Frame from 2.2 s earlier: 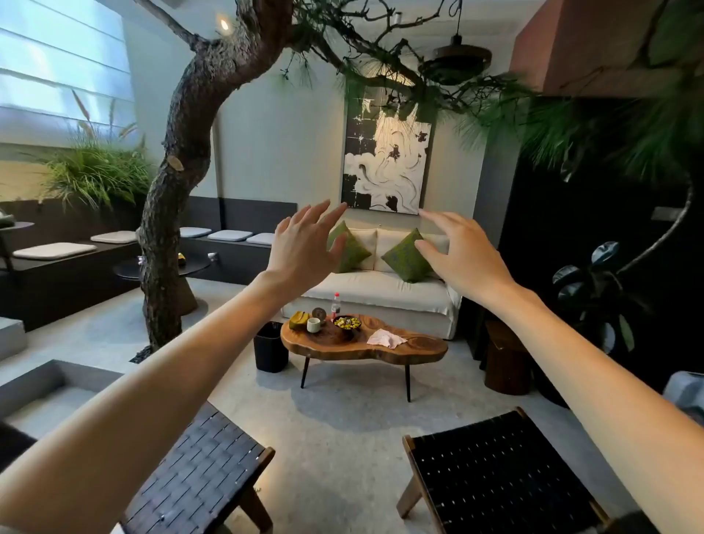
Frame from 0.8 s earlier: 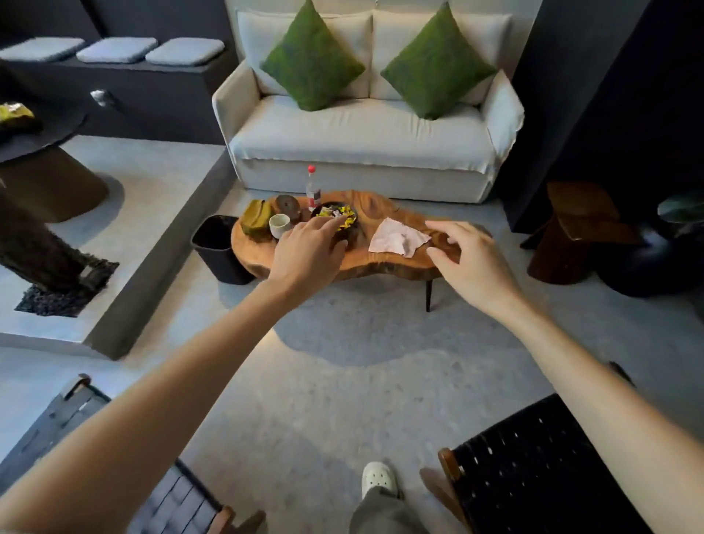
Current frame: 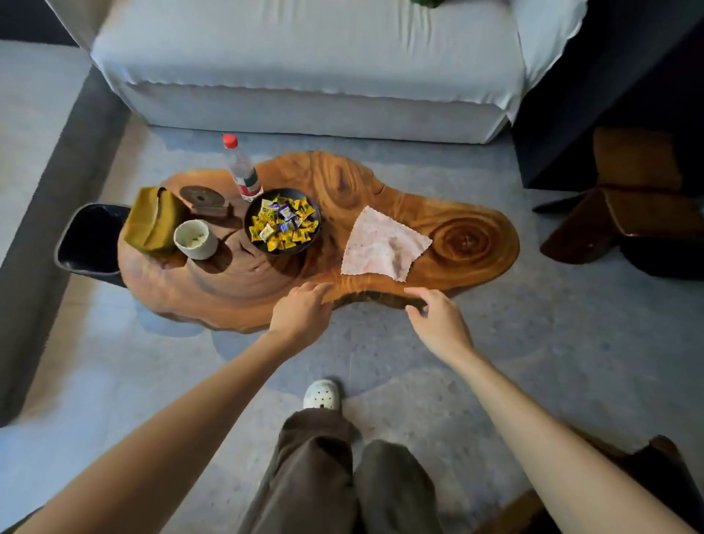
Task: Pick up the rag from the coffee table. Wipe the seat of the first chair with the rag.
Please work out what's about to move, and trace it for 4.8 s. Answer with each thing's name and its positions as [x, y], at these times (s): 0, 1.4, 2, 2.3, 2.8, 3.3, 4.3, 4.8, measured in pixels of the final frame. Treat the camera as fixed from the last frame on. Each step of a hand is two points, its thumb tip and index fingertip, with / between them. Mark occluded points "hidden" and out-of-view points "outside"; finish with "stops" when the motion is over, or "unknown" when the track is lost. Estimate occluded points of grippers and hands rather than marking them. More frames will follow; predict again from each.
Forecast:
pink speckled rag: [383, 246] [386, 250] [474, 304] [611, 420] outside outside outside outside
left hand: [330, 298]/[332, 278] [348, 282]/[352, 279] [436, 263]/[437, 258] [577, 343]/[585, 353] outside outside outside outside
right hand: [409, 303]/[406, 288] [410, 266]/[410, 269] [526, 333]/[529, 333] [667, 494]/[663, 482] outside outside outside outside

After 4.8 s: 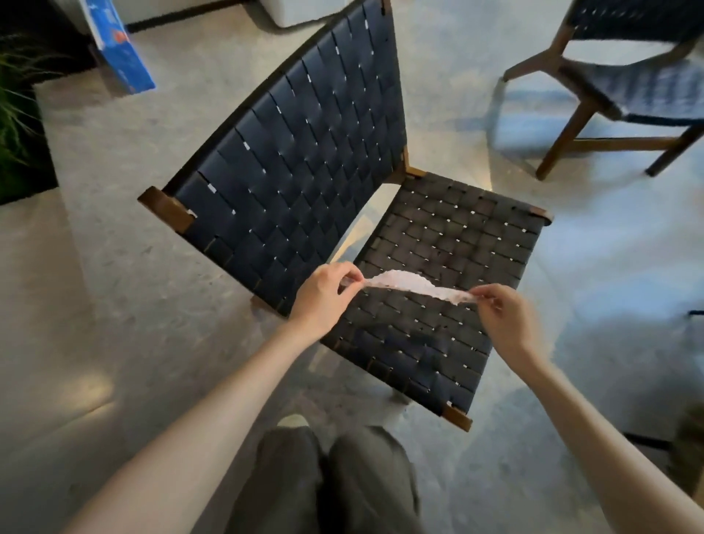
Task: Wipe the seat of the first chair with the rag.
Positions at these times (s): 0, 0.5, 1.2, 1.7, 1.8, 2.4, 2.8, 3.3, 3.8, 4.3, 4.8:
pink speckled rag: [409, 285] [383, 324] [399, 320] [394, 338] [394, 339] [389, 337] [369, 341] [365, 332] [439, 314] [449, 310] [415, 344]
left hand: [361, 283]/[360, 277] [357, 308]/[356, 309] [364, 306]/[359, 309] [367, 330]/[363, 312] [368, 334]/[364, 310] [370, 346]/[369, 323] [353, 342]/[345, 317] [346, 327]/[347, 310] [392, 336]/[396, 321] [387, 336]/[391, 320] [386, 337]/[391, 322]
right hand: [479, 298]/[469, 293] [419, 328]/[417, 328] [432, 309]/[429, 312] [434, 321]/[433, 318] [430, 320]/[429, 316] [415, 327]/[433, 323] [373, 324]/[379, 324] [367, 340]/[367, 333] [434, 318]/[435, 313] [428, 314]/[429, 301] [411, 352]/[402, 335]

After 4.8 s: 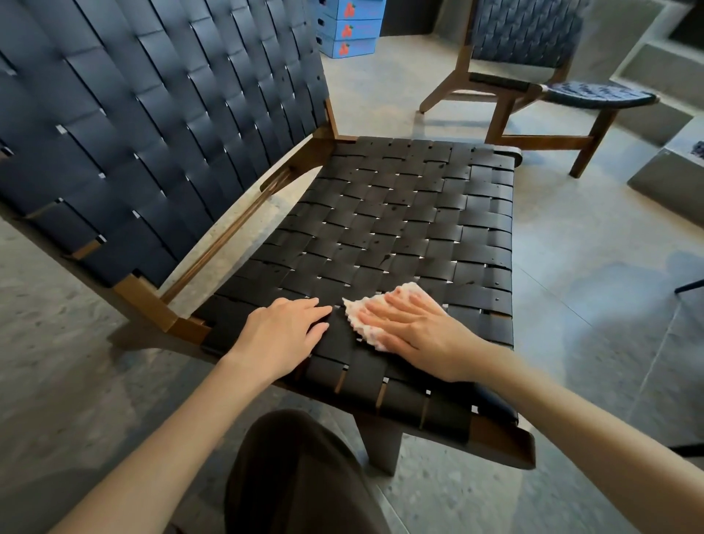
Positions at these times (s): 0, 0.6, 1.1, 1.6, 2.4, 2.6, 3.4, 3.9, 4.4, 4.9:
pink speckled rag: [383, 314] [391, 280] [421, 273] [459, 267] [453, 293] [484, 253] [471, 287] [489, 248] [485, 241] [482, 242]
left hand: [329, 315]/[334, 292] [326, 318]/[332, 294] [325, 319]/[331, 293] [336, 317]/[341, 291] [345, 319]/[352, 292] [351, 322]/[357, 295] [362, 323]/[371, 295] [369, 322]/[377, 296] [365, 328]/[375, 300] [365, 327]/[376, 299]
right hand: [379, 328]/[358, 307] [390, 292]/[382, 270] [418, 282]/[408, 262] [467, 278]/[449, 251] [466, 305]/[445, 273] [494, 267]/[474, 250] [479, 299]/[464, 270] [499, 266]/[481, 248] [491, 254]/[481, 236] [489, 254]/[473, 251]

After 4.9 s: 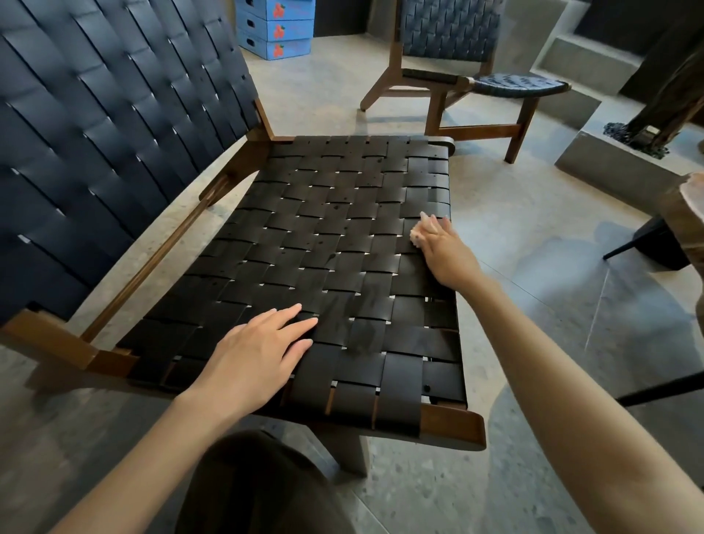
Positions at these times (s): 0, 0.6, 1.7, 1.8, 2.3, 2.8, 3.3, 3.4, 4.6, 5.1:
pink speckled rag: [424, 231] [406, 239] [416, 253] [411, 252] [435, 377] [435, 383] [444, 368] [444, 310] [447, 387] [412, 391]
left hand: [309, 332]/[320, 302] [306, 338]/[317, 306] [303, 337]/[316, 309] [304, 337]/[317, 308] [301, 336]/[316, 310] [320, 325]/[328, 305] [322, 324]/[329, 304] [320, 321]/[326, 302] [301, 327]/[306, 303] [308, 328]/[314, 306]
right hand: [431, 243]/[416, 241] [421, 255]/[399, 235] [415, 262]/[401, 252] [407, 261]/[394, 255] [454, 396]/[416, 387] [443, 404]/[407, 385] [457, 391]/[421, 363] [452, 337]/[425, 313] [461, 405]/[426, 395] [425, 418]/[396, 402]

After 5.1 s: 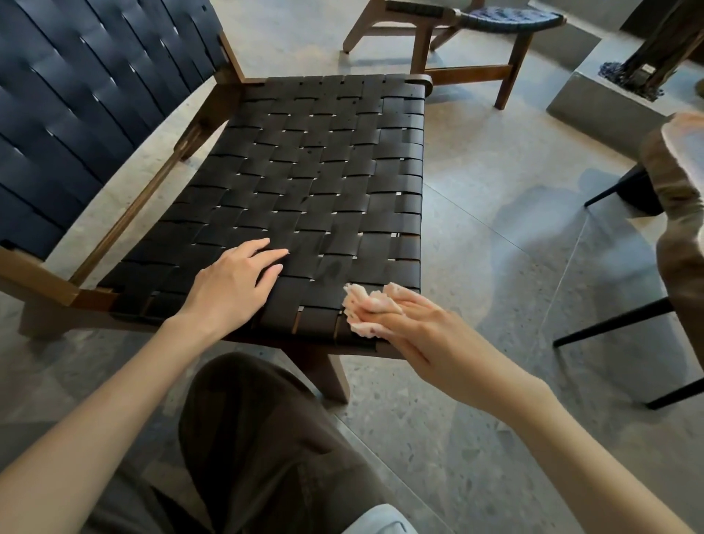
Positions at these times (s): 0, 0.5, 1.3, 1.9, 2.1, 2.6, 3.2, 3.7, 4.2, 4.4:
pink speckled rag: [370, 309] [301, 287] [269, 238] [255, 223] [237, 243] [295, 176] [302, 173] [194, 172] [199, 174] [170, 203]
left hand: [277, 263]/[284, 243] [250, 264]/[254, 241] [224, 255]/[227, 228] [196, 254]/[200, 229] [178, 257]/[182, 231] [159, 252]/[165, 225] [165, 247]/[174, 226] [160, 244]/[170, 218] [164, 235]/[179, 214] [162, 236]/[178, 214]
right hand: [379, 330]/[355, 320] [308, 303]/[282, 283] [282, 244]/[254, 239] [261, 233]/[248, 232] [248, 252]/[221, 243] [289, 183]/[285, 177] [292, 178]/[299, 172] [189, 178]/[186, 175] [203, 182]/[197, 167] [180, 212]/[160, 202]

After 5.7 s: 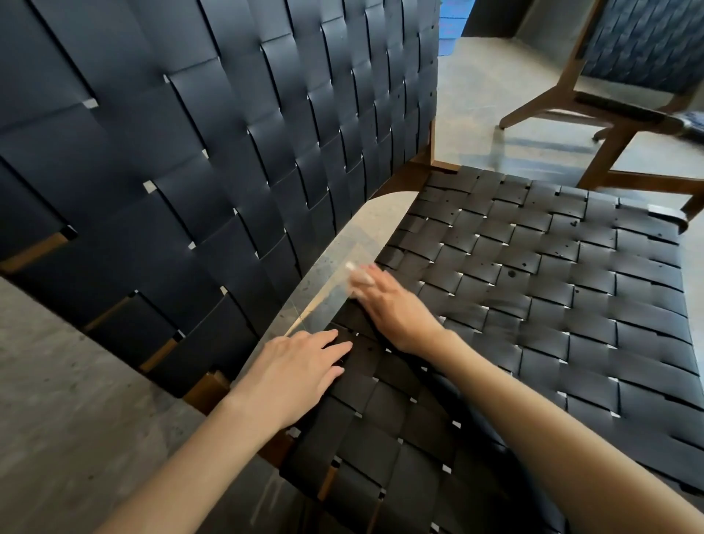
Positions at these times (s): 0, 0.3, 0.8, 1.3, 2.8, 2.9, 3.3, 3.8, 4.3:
pink speckled rag: [360, 279] [420, 253] [402, 305] [438, 272] [444, 255] [440, 254] [485, 265] [393, 235] [479, 268]
left hand: [350, 355]/[362, 322] [355, 346]/[368, 309] [361, 345]/[372, 309] [356, 349]/[365, 312] [394, 340]/[401, 308] [394, 343]/[401, 310] [396, 339]/[402, 309] [391, 327]/[399, 301] [389, 327]/[397, 303]
right hand: [364, 295]/[353, 278] [426, 279]/[408, 259] [409, 322]/[386, 310] [436, 286]/[443, 258] [448, 270]/[442, 240] [447, 273]/[438, 238] [483, 286]/[479, 251] [385, 243]/[373, 232] [476, 285]/[462, 260]

